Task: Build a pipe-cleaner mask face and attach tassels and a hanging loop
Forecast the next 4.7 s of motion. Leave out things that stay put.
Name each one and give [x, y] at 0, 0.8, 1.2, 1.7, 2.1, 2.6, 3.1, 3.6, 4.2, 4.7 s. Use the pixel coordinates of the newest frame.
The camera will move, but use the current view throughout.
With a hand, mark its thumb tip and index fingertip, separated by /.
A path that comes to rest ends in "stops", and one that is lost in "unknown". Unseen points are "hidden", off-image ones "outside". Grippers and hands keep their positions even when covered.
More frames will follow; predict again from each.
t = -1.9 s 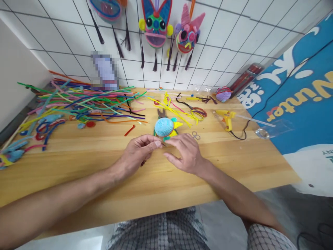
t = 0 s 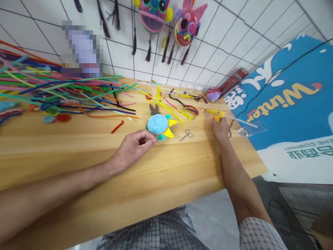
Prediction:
yellow hot glue gun: [217, 115] [193, 128] [191, 132] [189, 133] stops
right hand: [213, 120]/[217, 119] [186, 134]/[189, 130] [189, 137]/[187, 132] [188, 137]/[185, 131] [188, 138]/[187, 134] [188, 138]/[187, 135] [188, 138]/[190, 140] [188, 139]/[190, 141] [188, 140]/[188, 140] [188, 139]/[191, 142]

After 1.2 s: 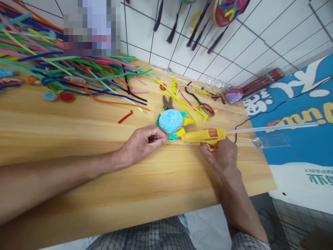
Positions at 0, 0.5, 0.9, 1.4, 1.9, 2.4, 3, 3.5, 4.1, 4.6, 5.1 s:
right hand: [204, 141]/[202, 135] [203, 142]/[201, 134] [203, 143]/[202, 138] [203, 143]/[202, 139] [203, 143]/[204, 145] [202, 144]/[204, 146] [203, 144]/[202, 144] [203, 144]/[205, 147] stops

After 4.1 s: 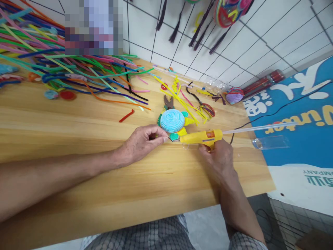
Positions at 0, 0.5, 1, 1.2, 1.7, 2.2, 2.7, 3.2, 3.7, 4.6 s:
yellow hot glue gun: [206, 138] [207, 137] [208, 137] [207, 137] [209, 137] [208, 137] [210, 137] [207, 137] [208, 137] [246, 126]
right hand: [203, 144]/[206, 147] [204, 144]/[206, 147] [205, 143]/[207, 147] [204, 144]/[207, 148] [204, 143]/[206, 147] [204, 143]/[206, 146] [204, 143]/[205, 145] [204, 143]/[204, 143] [203, 142]/[207, 146] [240, 130]/[243, 129]

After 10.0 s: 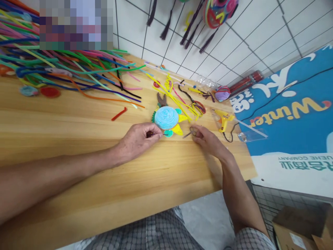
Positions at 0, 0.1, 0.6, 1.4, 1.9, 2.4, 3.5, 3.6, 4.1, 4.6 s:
dark maroon tassel: [163, 134] [163, 134] [164, 134] [164, 135] [163, 135] [163, 135] [163, 135] [164, 135] [156, 139] hidden
small silver scissors: [190, 133] [190, 133] [192, 139] [162, 160] [162, 164] [165, 157] [173, 150] stops
right hand: [194, 138]/[189, 127] [195, 138]/[189, 128] [195, 139]/[194, 138] [180, 155]/[183, 153] [157, 172]/[165, 170] [174, 154]/[173, 156] [180, 148]/[180, 148] stops

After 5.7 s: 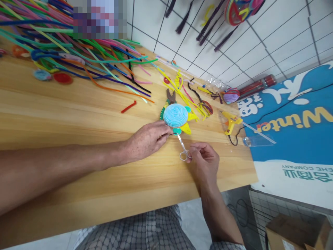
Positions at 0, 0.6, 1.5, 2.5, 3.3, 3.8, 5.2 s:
left hand: [167, 134]/[174, 136] [167, 135]/[173, 137] [168, 136]/[173, 138] [171, 138]/[167, 144] [177, 129]/[177, 136] [182, 131]/[178, 136] [174, 136]/[184, 111]
right hand: [190, 147]/[190, 147] [185, 143]/[185, 139] [176, 130]/[177, 140] [177, 129]/[177, 135] [177, 130]/[176, 135] [179, 128]/[178, 134] [209, 129]/[207, 128]

